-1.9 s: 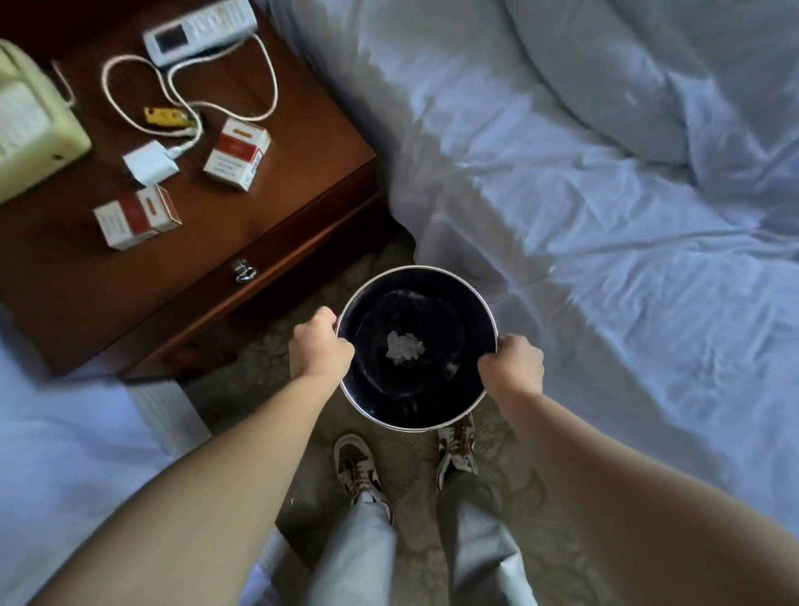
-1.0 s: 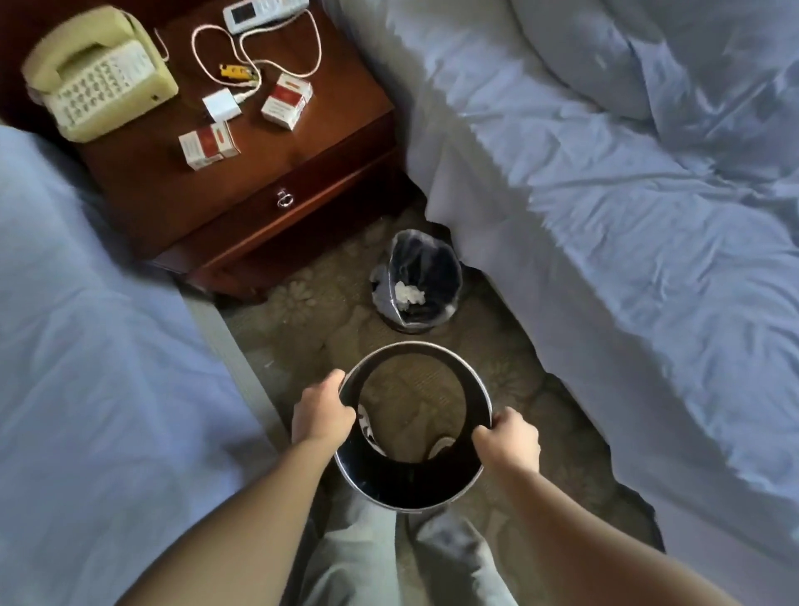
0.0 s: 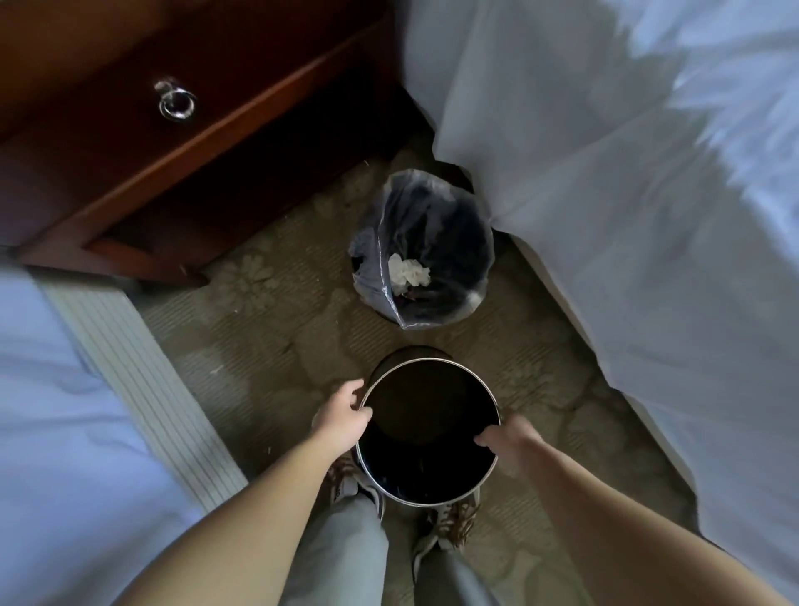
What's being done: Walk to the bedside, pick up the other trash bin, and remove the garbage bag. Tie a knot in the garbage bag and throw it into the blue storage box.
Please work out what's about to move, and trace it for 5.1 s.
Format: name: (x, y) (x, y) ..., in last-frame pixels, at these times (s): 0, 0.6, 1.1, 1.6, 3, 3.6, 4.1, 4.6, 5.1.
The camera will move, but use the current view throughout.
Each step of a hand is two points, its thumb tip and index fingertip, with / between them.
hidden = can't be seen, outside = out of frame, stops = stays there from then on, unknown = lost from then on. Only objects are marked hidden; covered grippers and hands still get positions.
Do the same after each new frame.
translucent garbage bag with tissue waste: (421, 250) (426, 252) (422, 250) (425, 250) outside hidden hidden hidden hidden
left hand: (370, 411)/(364, 383) (370, 266)/(368, 263) (373, 283)/(372, 284) (392, 256)/(385, 254) outside unknown
right hand: (476, 439)/(492, 433) (471, 290)/(478, 292) (482, 268)/(479, 275) (476, 263)/(488, 260) outside/(712, 3) unknown

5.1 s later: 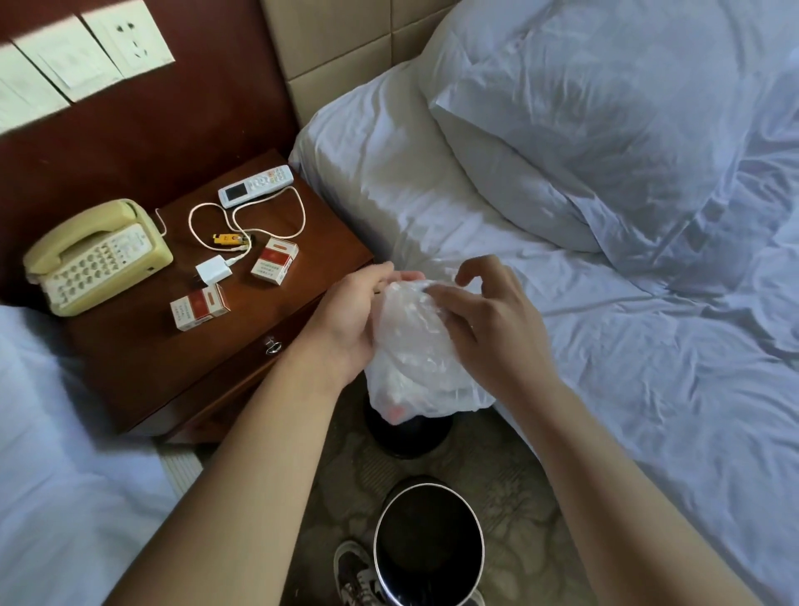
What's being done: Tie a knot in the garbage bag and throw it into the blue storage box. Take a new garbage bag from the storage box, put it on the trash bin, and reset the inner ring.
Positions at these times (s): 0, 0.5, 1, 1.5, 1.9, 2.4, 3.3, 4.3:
translucent garbage bag with tissue waste: (418, 352) (409, 359) (403, 312) (669, 509) hidden hidden hidden hidden
left hand: (398, 271)/(425, 281) (397, 285)/(406, 291) (297, 309)/(308, 313) (654, 416)/(617, 238) unknown
right hand: (447, 303)/(430, 292) (443, 306)/(429, 294) (525, 328)/(501, 335) outside/(756, 312) unknown

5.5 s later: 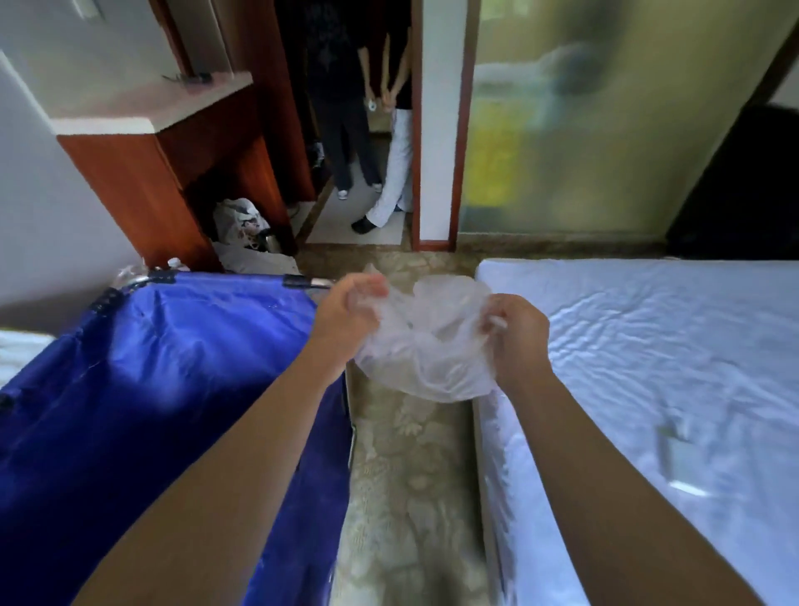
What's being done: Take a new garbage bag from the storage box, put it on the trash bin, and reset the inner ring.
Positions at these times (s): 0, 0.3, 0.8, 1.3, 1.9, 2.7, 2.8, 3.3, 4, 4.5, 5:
empty clear garbage bag: (428, 340) (671, 432) outside hidden hidden hidden hidden hidden outside hidden hidden
left hand: (372, 325)/(386, 288) (675, 436)/(656, 390) outside unknown
right hand: (486, 318)/(481, 306) outside unknown

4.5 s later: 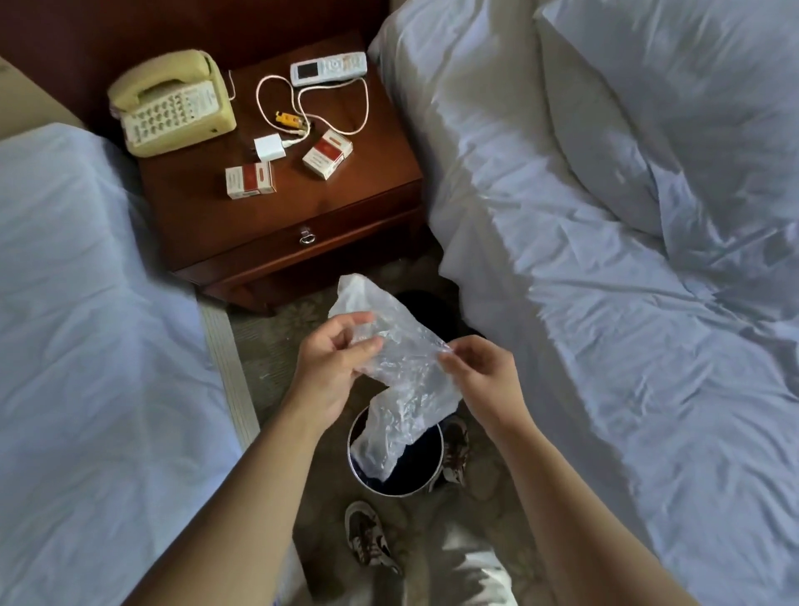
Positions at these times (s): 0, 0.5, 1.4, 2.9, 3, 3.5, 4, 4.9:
empty clear garbage bag: (399, 372) (434, 357) (415, 304) (403, 319) (404, 318) (408, 313) (409, 298) (407, 325)
left hand: (385, 343)/(378, 318) (409, 418)/(432, 391) (348, 306)/(337, 271) (378, 272)/(375, 268) (391, 291)/(371, 274) (367, 311)/(374, 310) (378, 308)/(384, 306) (354, 344)/(333, 339)
right hand: (437, 351)/(441, 360) (470, 307)/(474, 334) (498, 269)/(475, 290) (441, 301)/(434, 306) (448, 302)/(441, 301) (433, 296)/(461, 295) (428, 327)/(429, 332) (457, 353)/(466, 370)

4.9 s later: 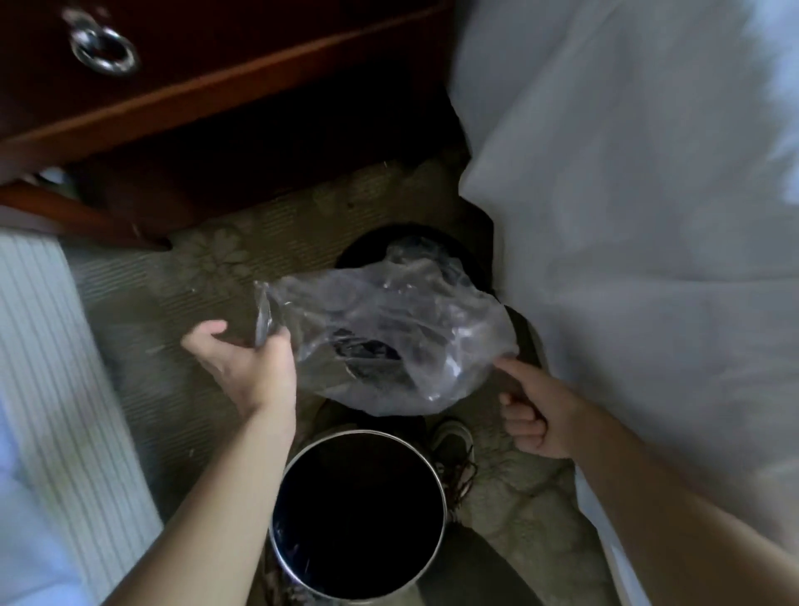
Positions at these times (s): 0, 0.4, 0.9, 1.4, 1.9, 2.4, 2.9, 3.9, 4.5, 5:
black bin sleeve with silver rim: (358, 512) (358, 512) (358, 512) (358, 512) (358, 512) (358, 512) (358, 512) outside (410, 348) (413, 316)
empty clear garbage bag: (393, 331) (382, 304) (399, 297) (400, 314) (403, 310) (400, 319) (406, 308) stops
left hand: (277, 335)/(229, 324) (345, 327)/(353, 292) (355, 328)/(318, 256) (357, 369)/(316, 292) (334, 353)/(314, 313) (336, 393)/(343, 391) (332, 473)/(339, 413) outside (186, 290)/(186, 324) (311, 256)/(313, 274)
right hand: (489, 358)/(508, 400) (420, 341)/(410, 310) (448, 250)/(458, 260) (455, 375)/(470, 315) (459, 359)/(488, 307) (479, 397)/(484, 384) (444, 430)/(448, 430) outside (631, 419)/(599, 426) (516, 324)/(503, 328)

